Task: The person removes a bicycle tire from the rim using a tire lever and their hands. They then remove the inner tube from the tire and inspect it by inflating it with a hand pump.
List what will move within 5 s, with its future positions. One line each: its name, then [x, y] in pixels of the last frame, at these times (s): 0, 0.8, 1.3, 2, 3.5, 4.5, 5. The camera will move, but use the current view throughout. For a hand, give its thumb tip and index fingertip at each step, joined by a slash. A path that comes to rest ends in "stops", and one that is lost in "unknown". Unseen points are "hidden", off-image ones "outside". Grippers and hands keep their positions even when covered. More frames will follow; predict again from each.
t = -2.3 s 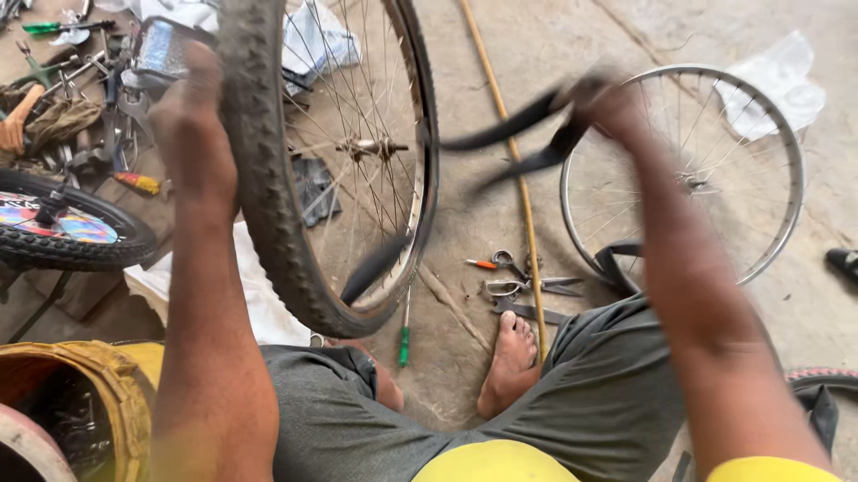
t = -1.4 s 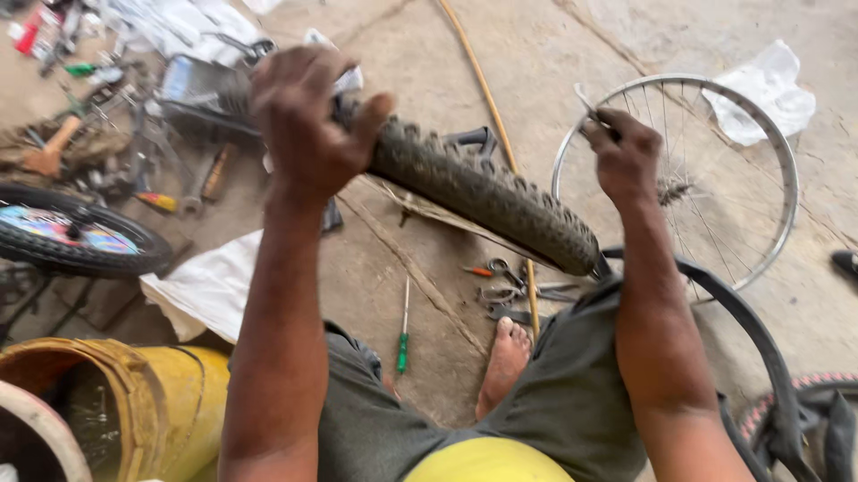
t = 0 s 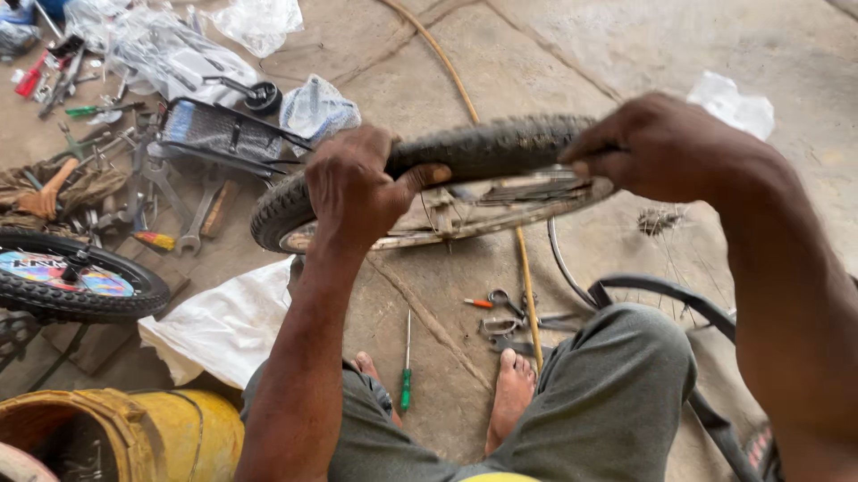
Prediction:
bicycle wheel with knobby black tire: [436, 185] [446, 185] [451, 184] [436, 176] [367, 188] [327, 207] [324, 210]
metal tire lever: [560, 170] [526, 163] [540, 186] [568, 154] [443, 148] [462, 154] [441, 156]
left hand: [446, 173]/[386, 162] [470, 169]/[425, 129] [485, 154]/[446, 120] [404, 174]/[351, 137] [370, 169]/[300, 158] [372, 203]/[294, 148] [358, 193]/[282, 172]
right hand: [580, 170]/[569, 166] [532, 172]/[527, 176] [534, 190]/[530, 191] [600, 165]/[597, 154] [453, 156]/[450, 118] [449, 200]/[471, 158] [427, 202]/[456, 171]

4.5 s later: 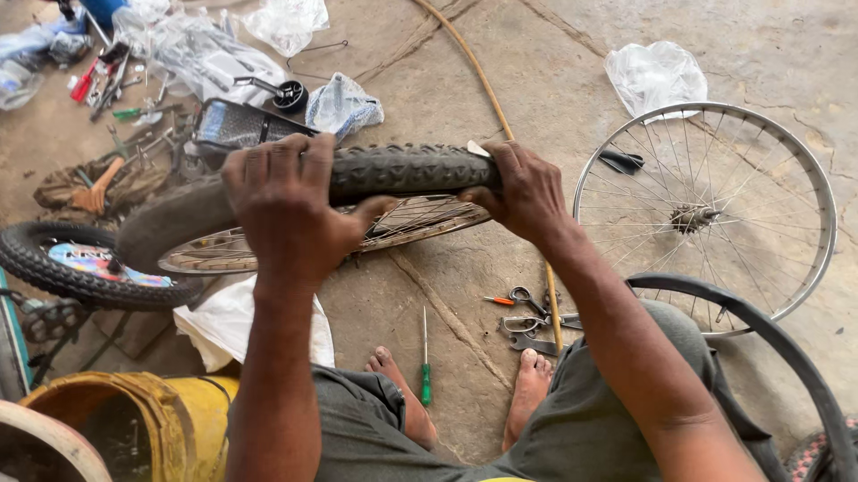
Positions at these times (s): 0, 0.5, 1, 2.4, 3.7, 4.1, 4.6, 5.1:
bicycle wheel with knobby black tire: [342, 204] [338, 206] [364, 175] [396, 210] [436, 196] [434, 194] [434, 187] [456, 178]
metal tire lever: [479, 149] [457, 151] hidden [465, 177] [518, 141] [592, 129] hidden hidden
left hand: [384, 199]/[307, 145] [371, 189]/[296, 169] [221, 183]/[171, 160] [394, 190]/[320, 175] [399, 164]/[338, 160] [373, 166]/[318, 161] [353, 168]/[324, 144] [386, 164]/[322, 144]
right hand: [465, 195]/[488, 153] [443, 198]/[472, 166] [511, 159]/[532, 135] [453, 161]/[443, 116] [494, 145]/[506, 90] [579, 139]/[577, 104] [641, 280]/[639, 268] [597, 304]/[607, 305]

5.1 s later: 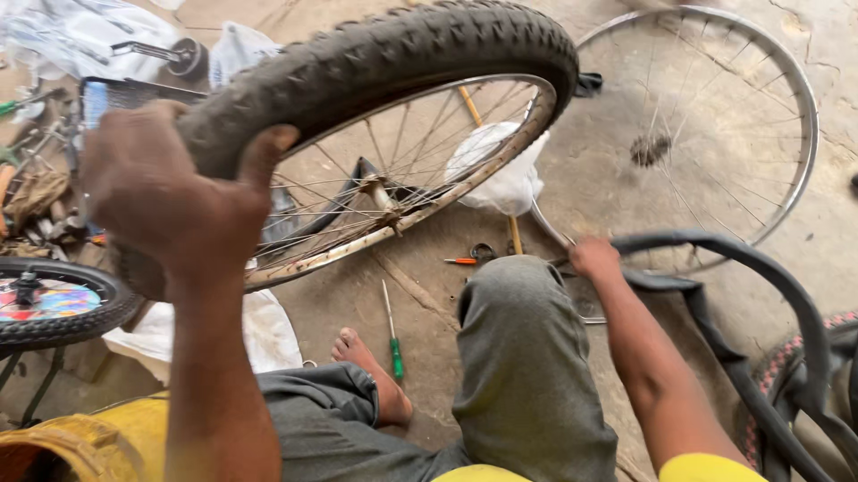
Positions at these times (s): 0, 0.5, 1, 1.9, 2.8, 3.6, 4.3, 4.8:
bicycle wheel with knobby black tire: [362, 147] [346, 156] [328, 178] [263, 192] [305, 172] [279, 197] [281, 196] [294, 187]
metal tire lever: hidden hidden outside [359, 54] [408, 42] [376, 187] [357, 274] [357, 274]
bare silver spoked rim: [664, 147] [607, 256] [560, 299] stops
left hand: [264, 147]/[176, 133] [309, 132]/[214, 139] [245, 194]/[157, 152] [219, 194]/[129, 166] [155, 214]/[105, 185] [288, 173]/[167, 121] [213, 168]/[148, 187] [191, 211]/[114, 174]
right hand: [562, 243]/[574, 242] [614, 283]/[615, 301] outside [344, 121]/[362, 56] [397, 58]/[409, 29] [453, 28]/[458, 33] [308, 139]/[364, 84] [361, 108]/[389, 50]

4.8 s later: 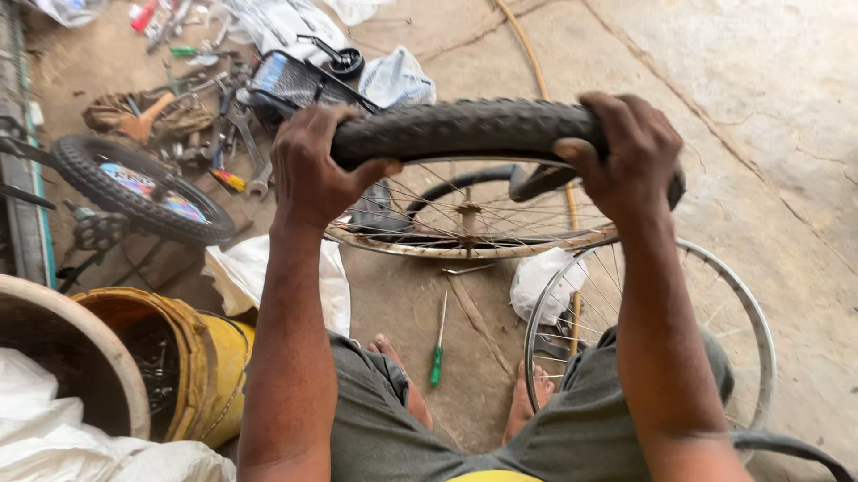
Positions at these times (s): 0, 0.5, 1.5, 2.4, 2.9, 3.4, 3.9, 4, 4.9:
bicycle wheel with knobby black tire: [476, 178] [469, 184] [484, 177] [516, 181] [519, 161] [481, 174] [490, 176] [493, 172] [459, 176]
left hand: [400, 167]/[352, 123] [447, 173]/[387, 128] [410, 154]/[363, 112] [422, 166]/[387, 126] [418, 168]/[357, 131] [482, 150]/[413, 108] [461, 143]/[404, 99] [428, 148]/[376, 110] [452, 126]/[380, 116]
right hand: [558, 137]/[586, 106] [528, 163]/[569, 101] [522, 142]/[554, 94] [565, 108]/[586, 92] [757, 59]/[727, 73] [529, 149]/[570, 97] [568, 133]/[608, 95] [593, 132]/[630, 97] [548, 122]/[591, 112]

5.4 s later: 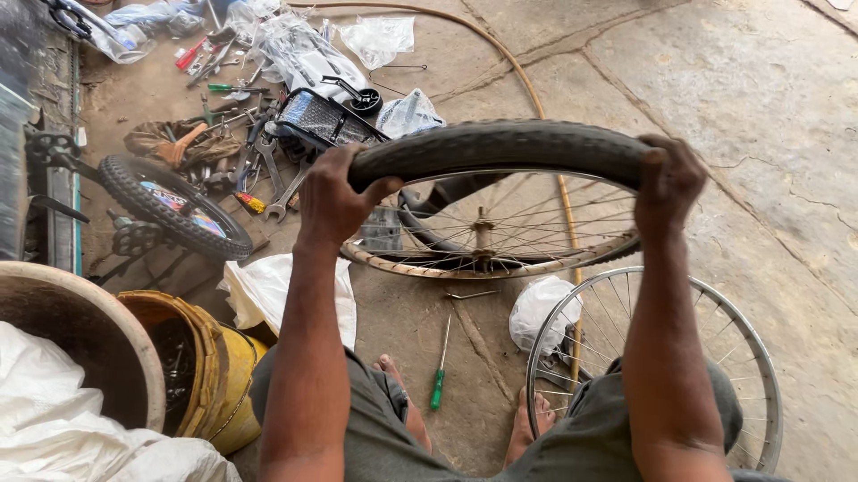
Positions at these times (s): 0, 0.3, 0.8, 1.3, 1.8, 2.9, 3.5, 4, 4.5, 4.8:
bicycle wheel with knobby black tire: [485, 198] [506, 194] [479, 201] [481, 198] [474, 206] [493, 191] [471, 192] [468, 182] [465, 171] [465, 176]
metal tire lever: [472, 295] [472, 295] [472, 295] [472, 295] [472, 295] [472, 295] [472, 295] [472, 295] [467, 305] [464, 314]
left hand: [404, 183]/[368, 161] [448, 182]/[397, 158] [470, 171]/[416, 141] [425, 172]/[378, 137] [462, 183]/[407, 154] [455, 180]/[394, 147] [462, 174]/[398, 149] [463, 178]/[397, 141] [465, 172]/[401, 141] [468, 175]/[405, 144]
right hand: [650, 146]/[638, 134] [598, 166]/[627, 125] [558, 175]/[594, 145] [570, 169]/[604, 133] [552, 185]/[582, 142] [573, 166]/[617, 127] [594, 157]/[621, 137] [458, 282]/[469, 271] [457, 306]/[465, 302] [469, 322]/[471, 311]

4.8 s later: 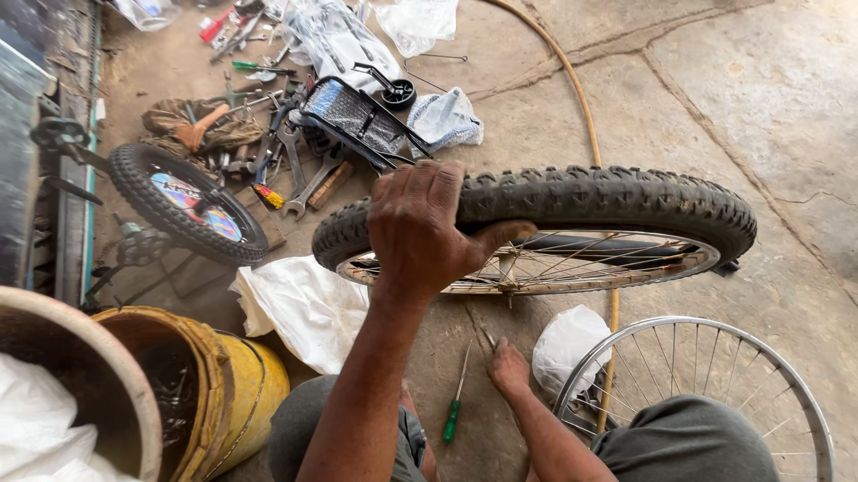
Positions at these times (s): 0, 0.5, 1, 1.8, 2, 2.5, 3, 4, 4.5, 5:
bicycle wheel with knobby black tire: [530, 230] [535, 256] [537, 251] [559, 242] [558, 247] [580, 263] [581, 260] [525, 253] [531, 265] [538, 243]
metal tire lever: [489, 340] [465, 359] [584, 280] [637, 239] [643, 258] [666, 275] [586, 274] [535, 342] [646, 281] [661, 243]
left hand: [535, 231]/[460, 182] [546, 253]/[471, 202] [551, 233]/[487, 184] [608, 189]/[534, 194] [605, 175]/[540, 184] [608, 186]/[554, 194] [603, 178]/[550, 190] [606, 233]/[547, 157] [595, 254]/[513, 214] [626, 202]/[540, 188]
right hand: [493, 348]/[496, 336] [467, 362]/[469, 363] [611, 309]/[601, 278] [644, 248]/[645, 268] [633, 260]/[629, 250] [646, 276]/[644, 263] [580, 283]/[580, 278] [557, 366]/[545, 341] [669, 288]/[651, 266] [642, 253]/[636, 238]

